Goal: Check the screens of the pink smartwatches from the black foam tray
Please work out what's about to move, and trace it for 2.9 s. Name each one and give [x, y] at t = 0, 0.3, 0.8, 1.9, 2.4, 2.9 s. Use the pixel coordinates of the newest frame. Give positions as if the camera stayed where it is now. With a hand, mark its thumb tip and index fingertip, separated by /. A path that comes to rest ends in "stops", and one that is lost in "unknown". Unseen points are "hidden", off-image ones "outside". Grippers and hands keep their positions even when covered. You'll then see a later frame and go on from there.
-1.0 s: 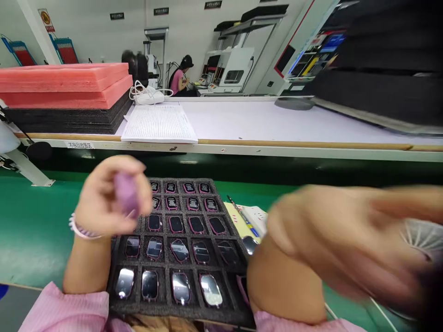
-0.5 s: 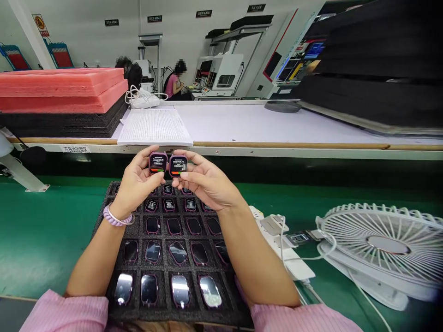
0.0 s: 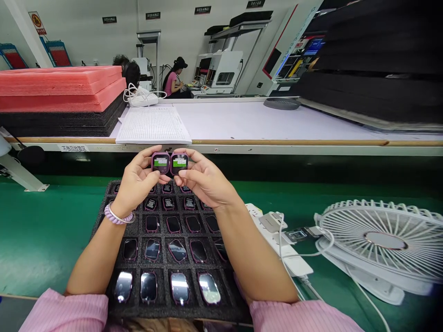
pink smartwatch: [161, 163] [163, 166] [161, 166] [159, 113] [158, 97] [155, 117]
pink smartwatch: [179, 163] [182, 165] [180, 165] [196, 103] [192, 92] [189, 113]
left hand: [165, 173]/[161, 148] [164, 169]/[163, 151] [160, 170]/[162, 151] [165, 132]/[159, 92] [172, 119]/[158, 71] [169, 135]/[155, 99]
right hand: [176, 174]/[175, 153] [174, 168]/[176, 154] [177, 175]/[175, 154] [194, 120]/[194, 86] [187, 113]/[185, 73] [187, 135]/[187, 96]

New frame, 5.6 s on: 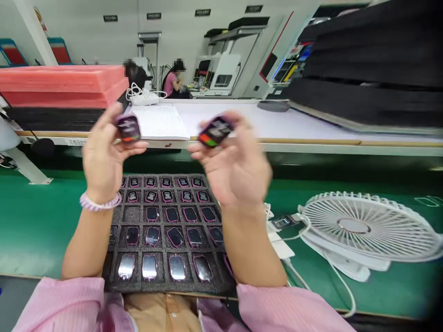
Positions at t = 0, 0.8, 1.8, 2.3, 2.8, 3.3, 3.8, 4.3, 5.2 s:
pink smartwatch: [128, 128] [110, 214] [112, 213] hidden hidden hidden hidden hidden hidden
pink smartwatch: [215, 132] [128, 211] [133, 212] stops
pink smartwatch: [152, 214] hidden [155, 205] [151, 156] stops
pink smartwatch: [172, 214] [172, 214] [171, 206] [169, 159] [168, 157] [168, 158] [171, 159] stops
left hand: [117, 121]/[121, 108] [113, 221]/[115, 204] [157, 207]/[155, 206] [163, 158]/[156, 146] [160, 159]/[153, 142] [159, 160]/[154, 144] [160, 159]/[157, 146] stops
right hand: [239, 124]/[221, 119] [131, 222]/[125, 206] [166, 209]/[171, 208] [172, 160]/[165, 149] [170, 158]/[164, 148] [170, 158]/[167, 146] [175, 158]/[169, 147] stops

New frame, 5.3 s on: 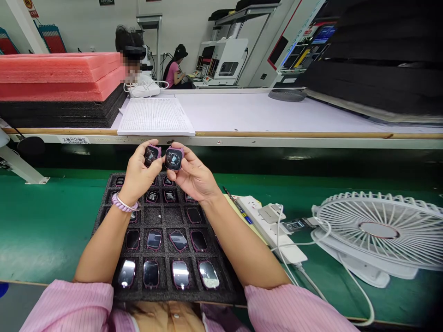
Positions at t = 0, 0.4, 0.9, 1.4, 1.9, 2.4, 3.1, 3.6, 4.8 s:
pink smartwatch: [152, 155] [152, 155] [150, 155] [161, 154] [162, 157] stops
pink smartwatch: [174, 159] [174, 158] [171, 158] [182, 155] stops
left hand: [161, 158]/[158, 143] [161, 158]/[158, 142] [161, 157]/[155, 143] [161, 154]/[160, 141] [164, 162]/[162, 146] [167, 162]/[162, 148] [165, 154]/[166, 147] stops
right hand: [179, 159]/[171, 146] [179, 159]/[171, 146] [173, 157]/[168, 146] [182, 155]/[178, 144] [178, 160]/[177, 145] [177, 163]/[176, 145] [185, 150]/[179, 145] [178, 159]/[179, 146] [178, 161]/[177, 144]

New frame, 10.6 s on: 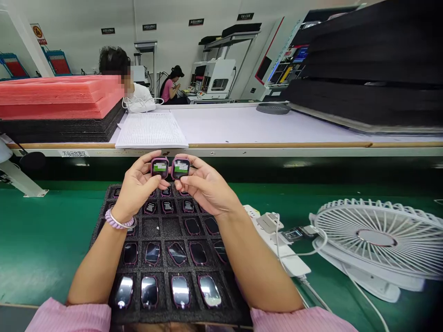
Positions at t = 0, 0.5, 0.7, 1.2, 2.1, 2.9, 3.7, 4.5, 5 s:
pink smartwatch: [160, 168] [162, 169] [159, 169] [148, 148] [150, 91] [154, 173] [140, 174] [150, 215] [152, 223]
pink smartwatch: [181, 168] [182, 168] [179, 166] [175, 145] [190, 91] [174, 169] [204, 167] [174, 212] [167, 223]
left hand: [165, 177]/[160, 152] [164, 173]/[163, 153] [159, 172]/[160, 150] [147, 159]/[153, 124] [170, 112]/[153, 68] [165, 172]/[159, 152] [142, 177]/[137, 144] unknown
right hand: [178, 181]/[175, 158] [175, 173]/[178, 157] [174, 175]/[176, 155] [180, 129]/[171, 130] [183, 117]/[178, 76] [171, 173]/[169, 154] [215, 168]/[202, 148] unknown

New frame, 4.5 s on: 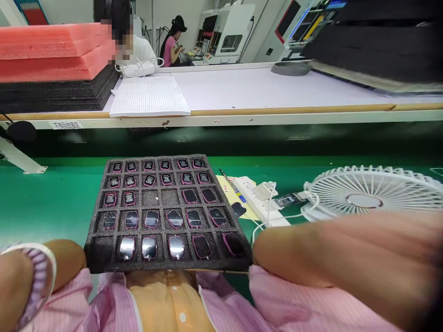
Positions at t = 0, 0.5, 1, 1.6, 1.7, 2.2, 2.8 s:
pink smartwatch: [148, 182] [150, 192] [151, 196] [148, 198] [148, 198] [148, 198] hidden
pink smartwatch: [172, 181] [165, 193] [166, 195] [166, 197] [166, 198] [166, 200] hidden
pink smartwatch: [190, 196] [190, 196] [190, 196] [192, 193] [191, 194] [143, 176] [143, 184]
pink smartwatch: [209, 195] [209, 195] [209, 195] [208, 193] [205, 196] [163, 183] [156, 186]

